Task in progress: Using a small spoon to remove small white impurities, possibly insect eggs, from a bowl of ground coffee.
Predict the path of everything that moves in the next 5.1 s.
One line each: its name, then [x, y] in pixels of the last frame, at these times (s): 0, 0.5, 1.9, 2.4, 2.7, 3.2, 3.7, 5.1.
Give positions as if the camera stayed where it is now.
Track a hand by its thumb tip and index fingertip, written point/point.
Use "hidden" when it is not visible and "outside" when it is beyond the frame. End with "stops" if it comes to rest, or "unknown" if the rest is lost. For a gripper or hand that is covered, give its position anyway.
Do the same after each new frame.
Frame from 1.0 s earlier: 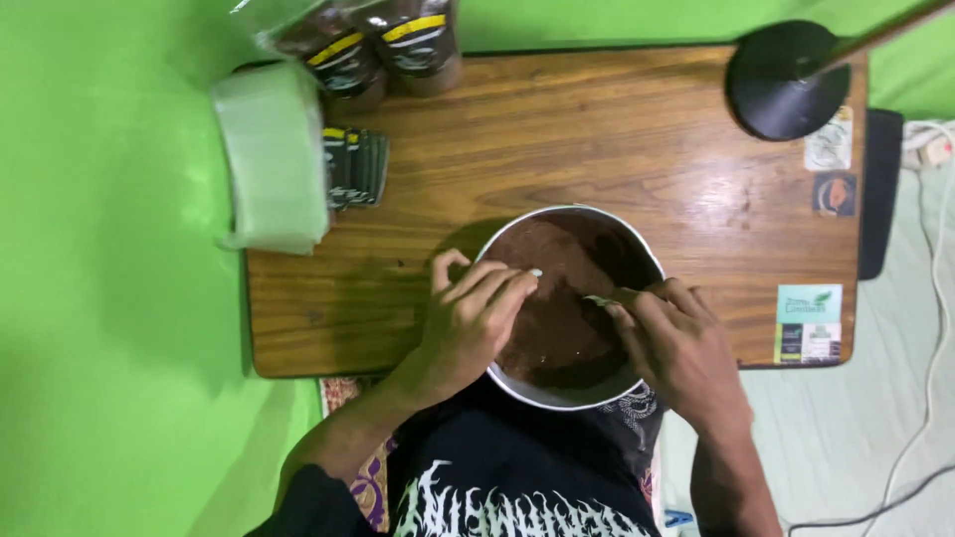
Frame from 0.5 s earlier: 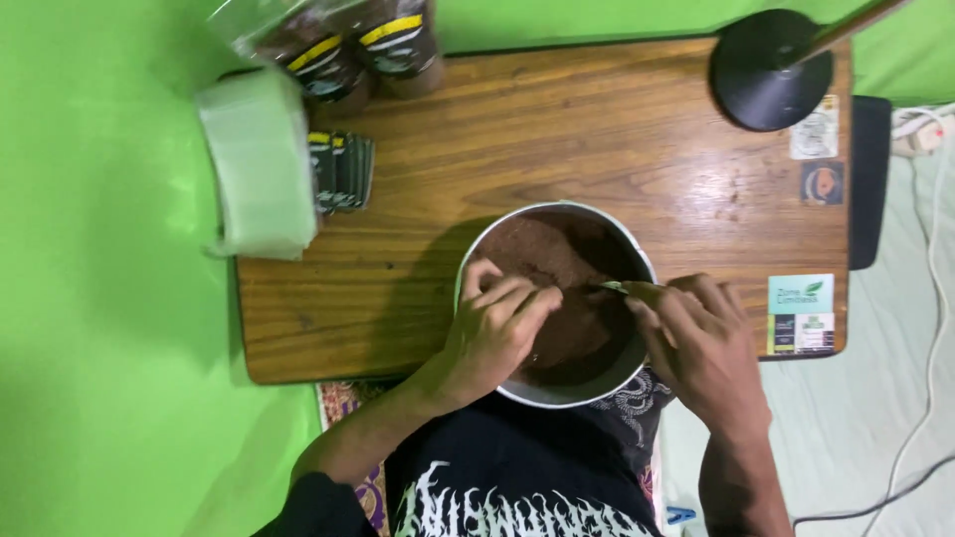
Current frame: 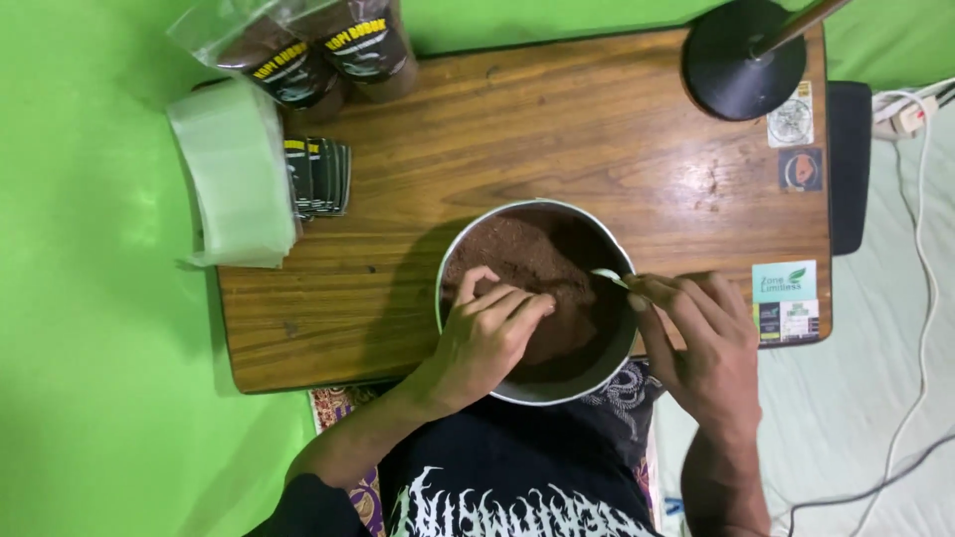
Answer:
small metal spoon: [610, 277] [582, 275] [498, 296] [528, 305] [541, 316] [574, 313] [603, 299] [591, 303]
small metal spoon: hidden hidden [464, 289] [491, 304] [507, 313] hidden hidden hidden
left hand: [539, 306]/[551, 303] [515, 300]/[518, 294] [452, 306]/[460, 302] [485, 311]/[485, 312] [503, 322]/[507, 323] [537, 332]/[542, 333] [549, 320]/[561, 319] [546, 317]/[562, 314]
right hand: [637, 298]/[633, 293] [617, 294]/[611, 291] [524, 313]/[529, 325] [561, 328]/[558, 335] [582, 346]/[590, 364] [600, 342]/[592, 331] [631, 330]/[623, 321] [621, 331]/[613, 318]

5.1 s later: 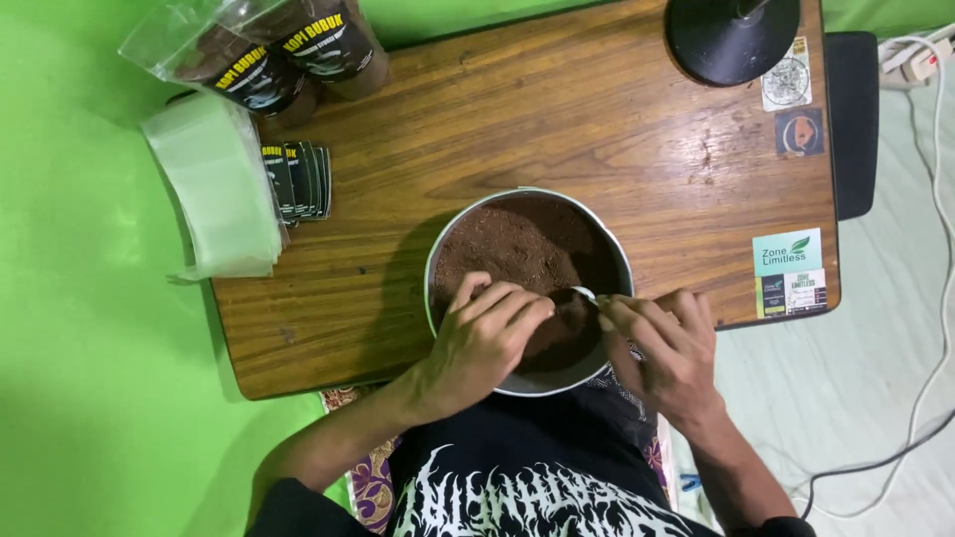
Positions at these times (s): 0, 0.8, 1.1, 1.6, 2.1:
small metal spoon: [585, 294] [538, 251] [518, 240] [499, 265] [524, 312]
small metal spoon: hidden hidden [495, 253] [473, 273] hidden
left hand: [537, 310]/[553, 307] [498, 273]/[517, 263] [481, 267]/[497, 258] [471, 285]/[474, 285] [486, 316]/[493, 314]
right hand: [616, 321]/[607, 309] [560, 269]/[555, 263] [539, 258]/[531, 258] [527, 289]/[527, 290] [548, 341]/[554, 338]

